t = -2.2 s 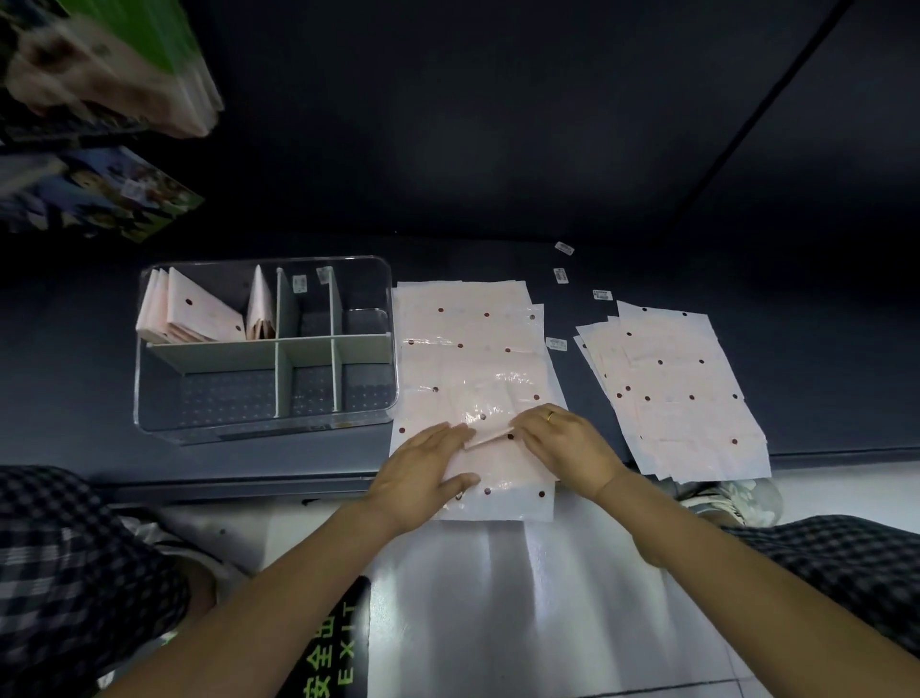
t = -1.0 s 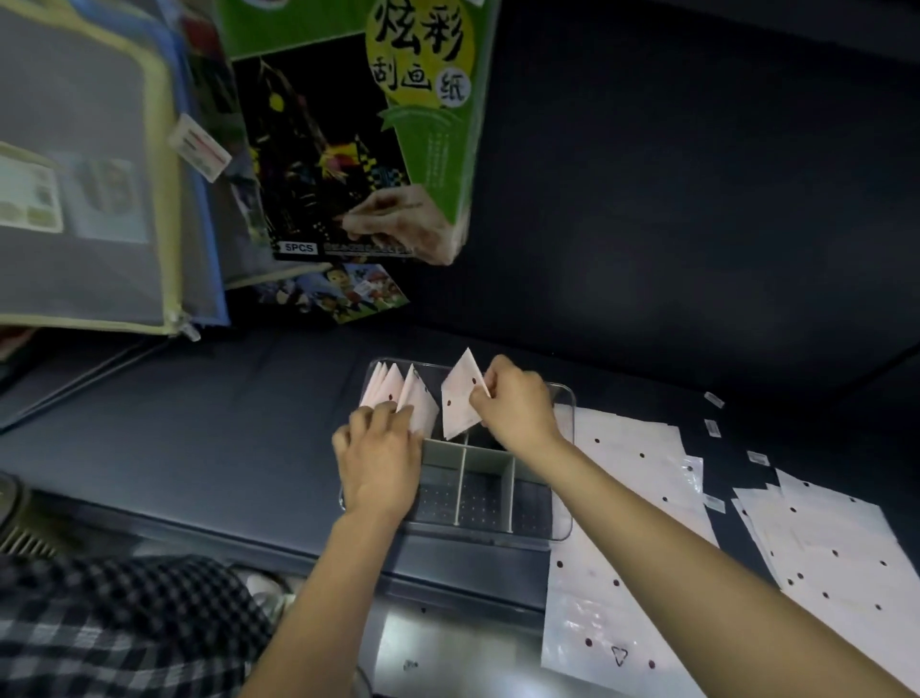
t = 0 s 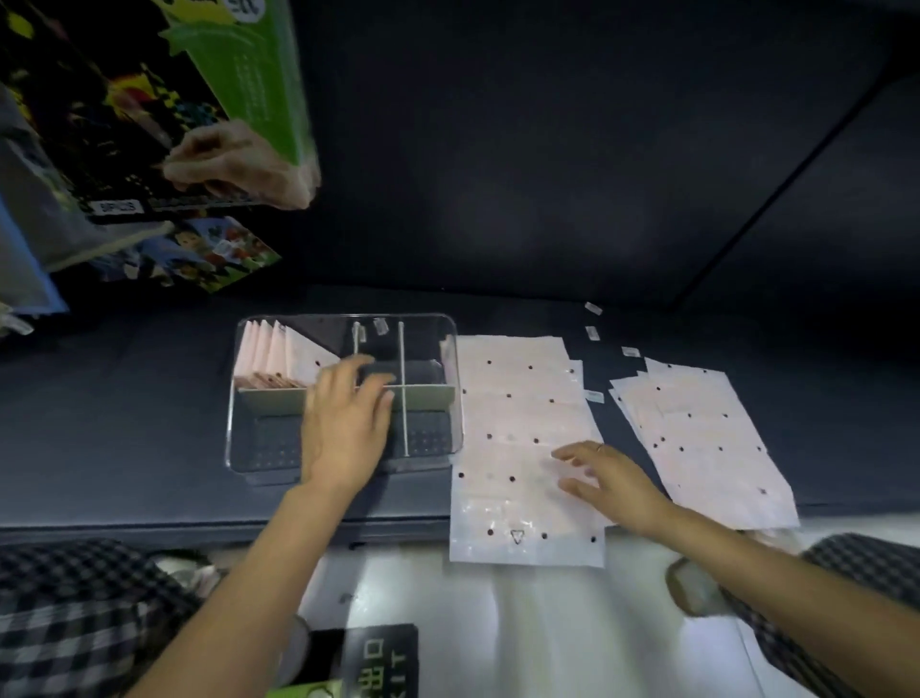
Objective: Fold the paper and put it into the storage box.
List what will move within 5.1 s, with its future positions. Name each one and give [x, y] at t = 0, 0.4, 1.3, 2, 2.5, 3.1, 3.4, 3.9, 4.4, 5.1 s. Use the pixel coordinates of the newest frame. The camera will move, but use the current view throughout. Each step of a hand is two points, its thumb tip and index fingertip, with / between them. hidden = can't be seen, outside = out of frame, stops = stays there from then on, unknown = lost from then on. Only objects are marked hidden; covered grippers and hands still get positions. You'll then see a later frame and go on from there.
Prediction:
pink dotted paper bag: [525, 458] [521, 457] [558, 459] [535, 461] [535, 464] [536, 463] [557, 464] [540, 467] stops
left hand: [380, 397]/[381, 382] [471, 575]/[500, 511] [518, 428]/[523, 403] [531, 558]/[529, 505] [518, 524]/[492, 485] [515, 490]/[521, 461] [519, 450]/[537, 417] [545, 535]/[544, 485] [526, 512]/[532, 474] [524, 508]/[524, 521]
right hand: [560, 483]/[553, 454] [593, 578]/[579, 523] [617, 444]/[618, 449] [554, 494]/[551, 460] [607, 522]/[609, 513] [611, 483]/[581, 470] [602, 452]/[591, 448] [558, 512]/[548, 475] [626, 501]/[596, 457] [560, 480]/[562, 432]

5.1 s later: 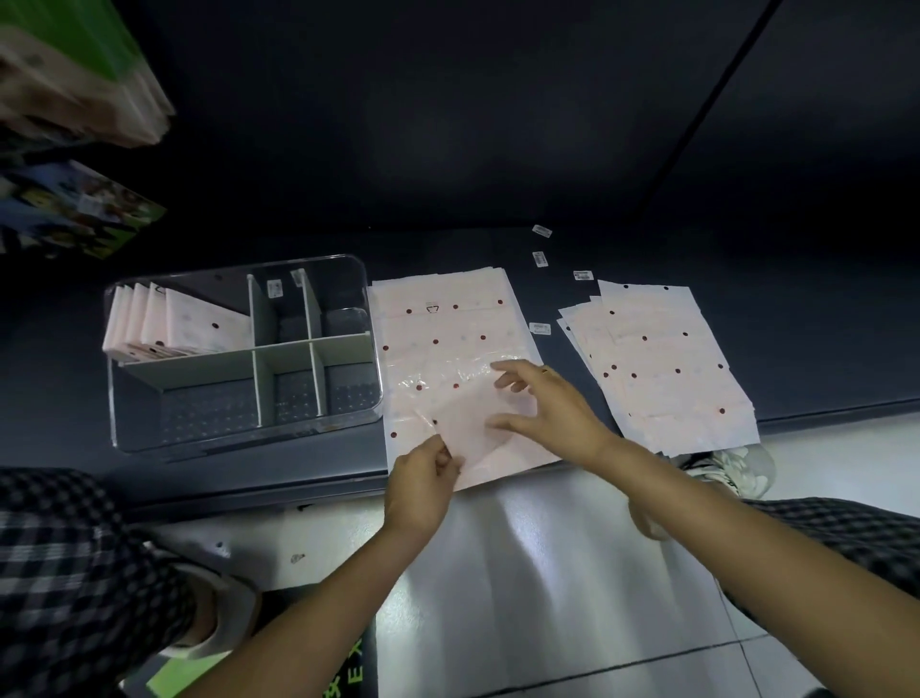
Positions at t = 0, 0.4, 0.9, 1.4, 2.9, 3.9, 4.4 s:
pink dotted paper bag: [471, 414] [459, 419] [455, 420] [454, 423] [251, 285] [210, 312] [224, 313]
pink dotted paper bag: [453, 353] [453, 353] [453, 353] [453, 353] [453, 353] [453, 353] [450, 381]
left hand: [457, 456]/[452, 470] [444, 458]/[429, 443] [465, 509]/[467, 443] [461, 499]/[465, 445] [174, 350]/[177, 344] [174, 355]/[155, 330] [275, 332]/[276, 301]
right hand: [486, 424]/[489, 372] [482, 422]/[491, 408] [465, 438]/[493, 419] [490, 460]/[482, 436] [219, 277]/[233, 277] [163, 311]/[165, 324] [444, 395]/[439, 382]

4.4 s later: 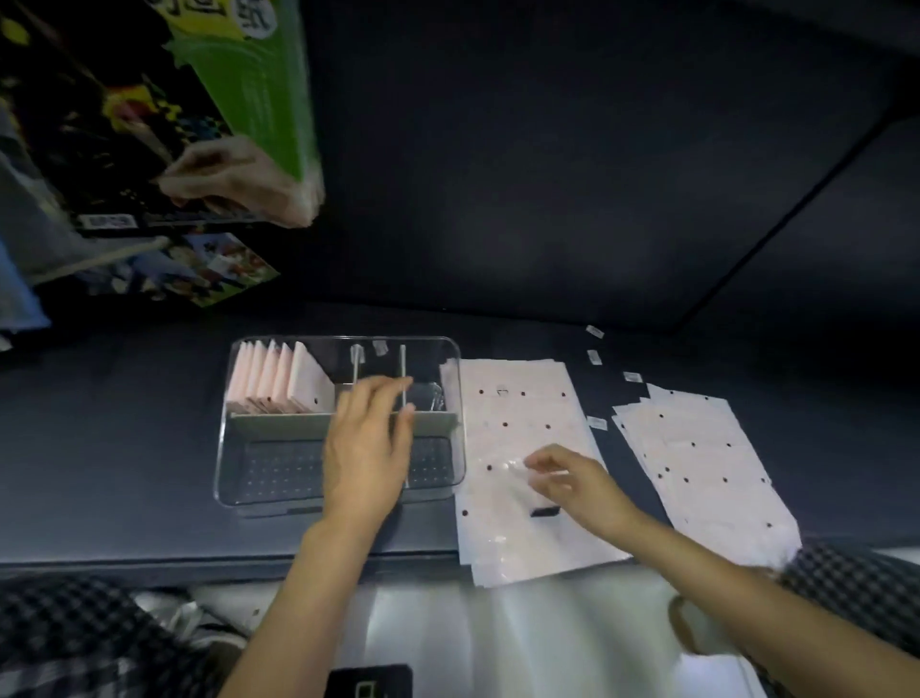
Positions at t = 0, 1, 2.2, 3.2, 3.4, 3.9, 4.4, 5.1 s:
pink dotted paper bag: [529, 468] [580, 530] [550, 506] [571, 514] [562, 508] [556, 509] [540, 510] [534, 510]
left hand: [403, 407]/[405, 379] [526, 529]/[523, 539] [530, 578]/[514, 525] [529, 499]/[541, 462] [542, 531]/[558, 494] [560, 577]/[547, 534] [511, 589]/[526, 533] [542, 583]/[537, 527]
right hand: [528, 481]/[523, 468] [638, 521]/[660, 541] [629, 595]/[619, 566] [634, 506]/[638, 518] [613, 487]/[611, 495] [545, 532]/[540, 488] [614, 550]/[616, 500] [620, 552]/[611, 516]

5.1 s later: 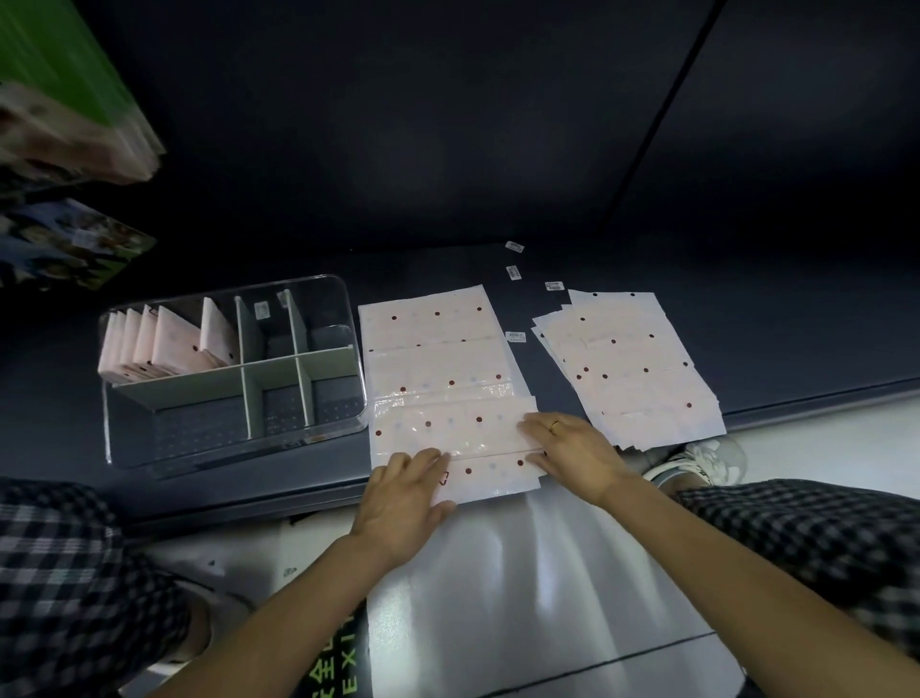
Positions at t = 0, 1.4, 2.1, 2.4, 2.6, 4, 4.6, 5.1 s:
pink dotted paper bag: [456, 429] [426, 437] [421, 440] [419, 413] [380, 384] [197, 328] [206, 339] [206, 339]
pink dotted paper bag: [441, 367] [441, 367] [441, 367] [441, 367] [441, 367] [441, 367] [441, 407] [446, 405]
left hand: [453, 492]/[448, 443] [426, 486]/[427, 451] [431, 498]/[423, 444] [386, 427]/[397, 409] [360, 384]/[371, 383] [192, 365]/[190, 353] [375, 413]/[383, 399] [394, 483]/[404, 488]
right hand: [535, 453]/[526, 422] [448, 437]/[464, 452] [438, 452]/[447, 456] [441, 390]/[450, 418] [360, 395]/[366, 359] [192, 314]/[202, 342] [467, 475]/[462, 415] [507, 464]/[508, 480]

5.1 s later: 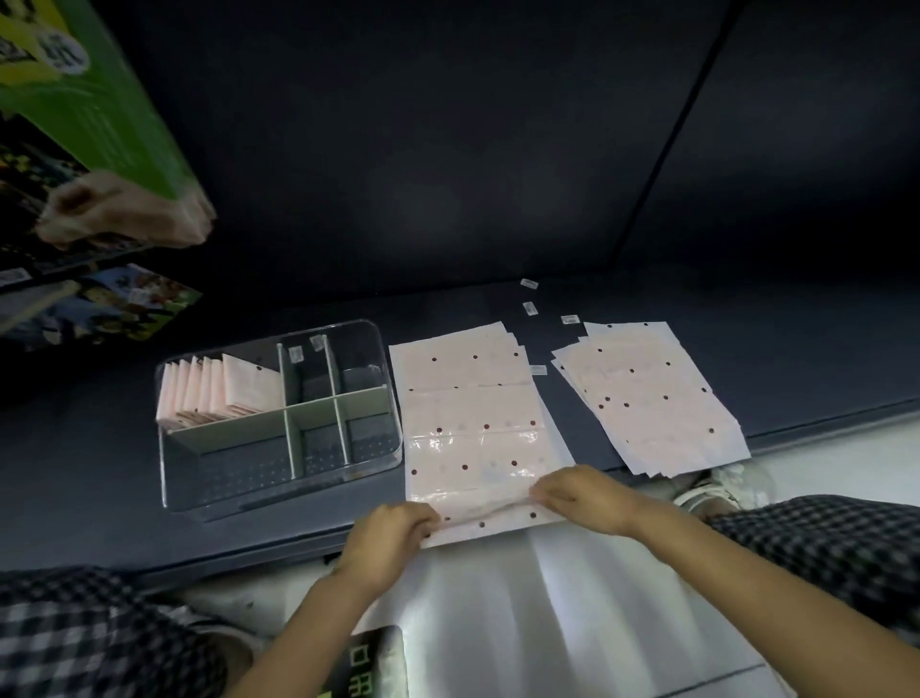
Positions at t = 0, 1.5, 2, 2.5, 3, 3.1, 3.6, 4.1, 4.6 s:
pink dotted paper bag: [474, 439] [498, 494] [506, 469] [509, 457] [508, 455] [510, 466] [500, 516] [492, 444] [480, 445]
left hand: [432, 518]/[441, 522] [451, 530]/[445, 525] [440, 471]/[432, 485] [441, 492]/[431, 491] [445, 451]/[448, 459] [452, 451]/[457, 471] [482, 605]/[483, 587] [440, 429]/[441, 409] [485, 542]/[469, 505]
right hand: [539, 495]/[541, 511] [554, 488]/[547, 479] [560, 433]/[606, 432] [574, 417]/[582, 429] [583, 445]/[604, 436] [582, 460]/[605, 448] [585, 538]/[590, 522] [533, 377]/[538, 377] [537, 380]/[541, 372]

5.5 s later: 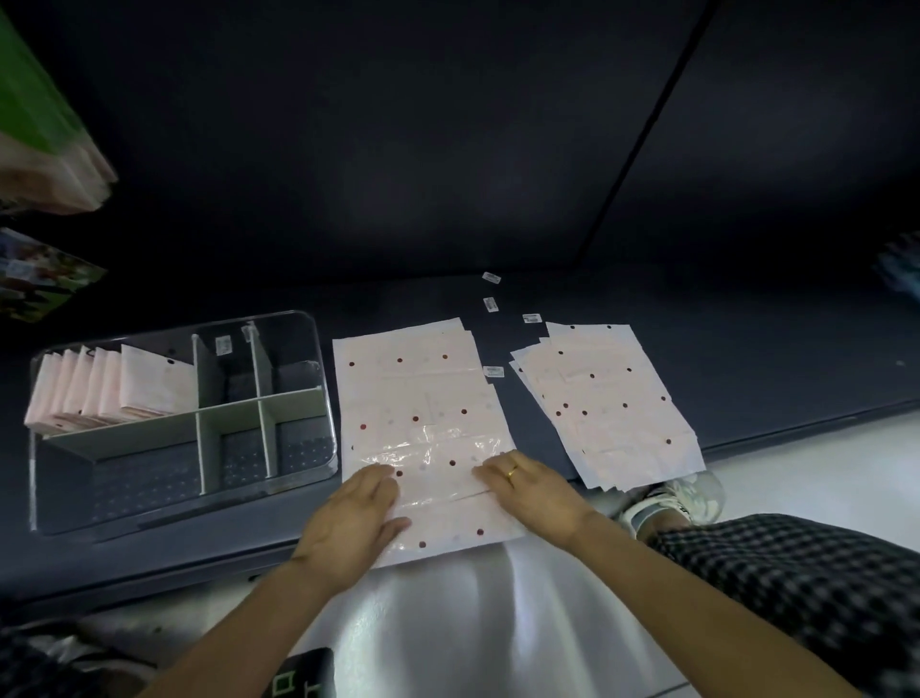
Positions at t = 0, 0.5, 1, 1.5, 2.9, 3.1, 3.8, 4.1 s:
pink dotted paper bag: [431, 453] [453, 444] [432, 434] [430, 442] [419, 483] [410, 477] stops
left hand: [412, 509]/[398, 490] [401, 453]/[417, 427] [436, 494]/[424, 434] [431, 513]/[426, 450] [396, 530]/[420, 509] [395, 503]/[390, 510] [406, 568]/[416, 493] [383, 583]/[400, 506]
right hand: [518, 509]/[484, 474] [490, 427]/[490, 436] [469, 411]/[464, 386] [472, 442]/[477, 406] [486, 515]/[441, 496] [437, 481]/[447, 498] [435, 465]/[452, 485] [437, 468]/[446, 470]

